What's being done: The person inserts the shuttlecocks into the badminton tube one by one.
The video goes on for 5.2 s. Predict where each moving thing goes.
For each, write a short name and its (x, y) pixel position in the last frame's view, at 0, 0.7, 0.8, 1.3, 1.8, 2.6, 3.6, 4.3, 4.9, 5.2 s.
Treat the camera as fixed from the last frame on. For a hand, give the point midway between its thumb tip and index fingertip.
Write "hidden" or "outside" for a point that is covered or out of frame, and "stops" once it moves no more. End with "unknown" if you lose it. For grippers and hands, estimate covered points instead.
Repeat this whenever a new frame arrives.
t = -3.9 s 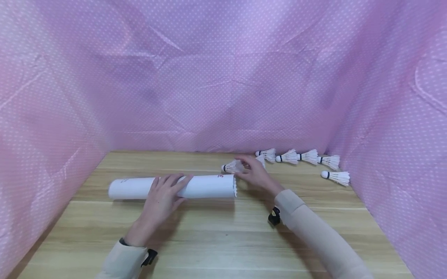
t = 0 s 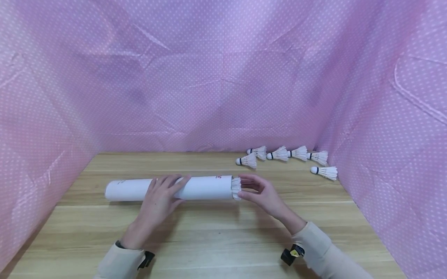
right hand: (237, 186) (234, 186) (234, 186) (233, 186) (233, 185) (232, 185) (231, 184) (244, 177) (256, 164) (256, 163)

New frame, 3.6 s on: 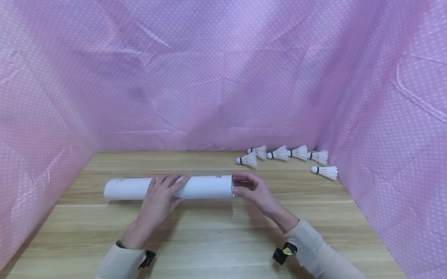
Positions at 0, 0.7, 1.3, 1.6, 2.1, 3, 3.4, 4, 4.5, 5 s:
white shuttlecock: (247, 160) (247, 160) (247, 160) (247, 160) (247, 158) (246, 159) (245, 162) (245, 163) (248, 168) (250, 174)
right hand: (232, 183) (244, 176) (256, 163) (256, 162) (253, 159) (251, 162) (248, 161) (250, 164) (253, 168) (257, 175)

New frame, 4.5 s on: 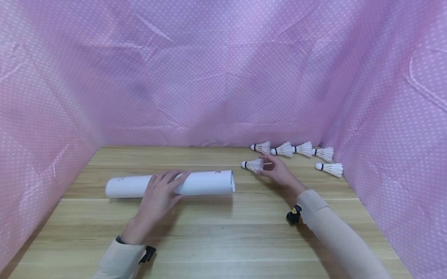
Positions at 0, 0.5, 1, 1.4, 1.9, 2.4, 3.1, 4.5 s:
white shuttlecock: (253, 166) (255, 173) (253, 178) (249, 183) (245, 185) (244, 185) stops
right hand: (257, 165) (261, 173) (260, 179) (256, 184) (247, 185) (247, 184) (242, 185) (239, 185)

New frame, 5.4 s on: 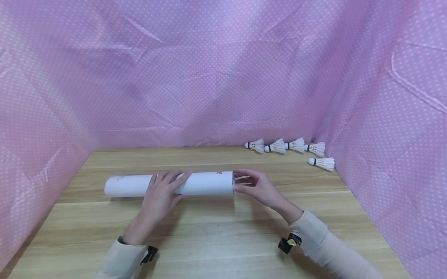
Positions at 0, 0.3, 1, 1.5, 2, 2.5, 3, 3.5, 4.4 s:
white shuttlecock: (255, 146) (255, 146) (255, 146) (255, 146) (254, 145) (254, 144) (247, 147) (242, 148) (238, 147)
right hand: (232, 181) (232, 182) (249, 166) (258, 151) (257, 145) (259, 146) (253, 149) (247, 151) (241, 147)

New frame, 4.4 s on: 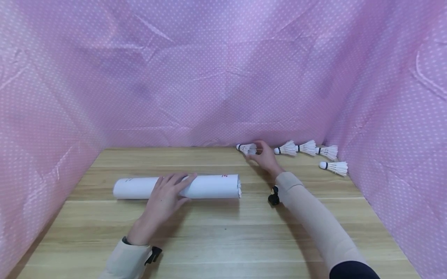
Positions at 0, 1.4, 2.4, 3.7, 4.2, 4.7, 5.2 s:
white shuttlecock: (247, 149) (246, 150) (255, 158) (254, 187) (248, 190) stops
right hand: (250, 149) (247, 149) (262, 156) (263, 186) (254, 187) (247, 186) (245, 185)

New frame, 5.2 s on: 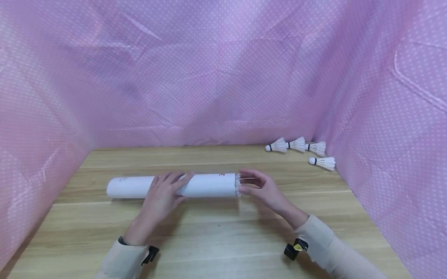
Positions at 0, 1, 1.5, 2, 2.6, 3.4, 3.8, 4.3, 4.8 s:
right hand: (238, 181) (238, 183) (237, 183) (235, 184) (237, 187) (289, 175) (322, 162) (333, 159) (329, 161)

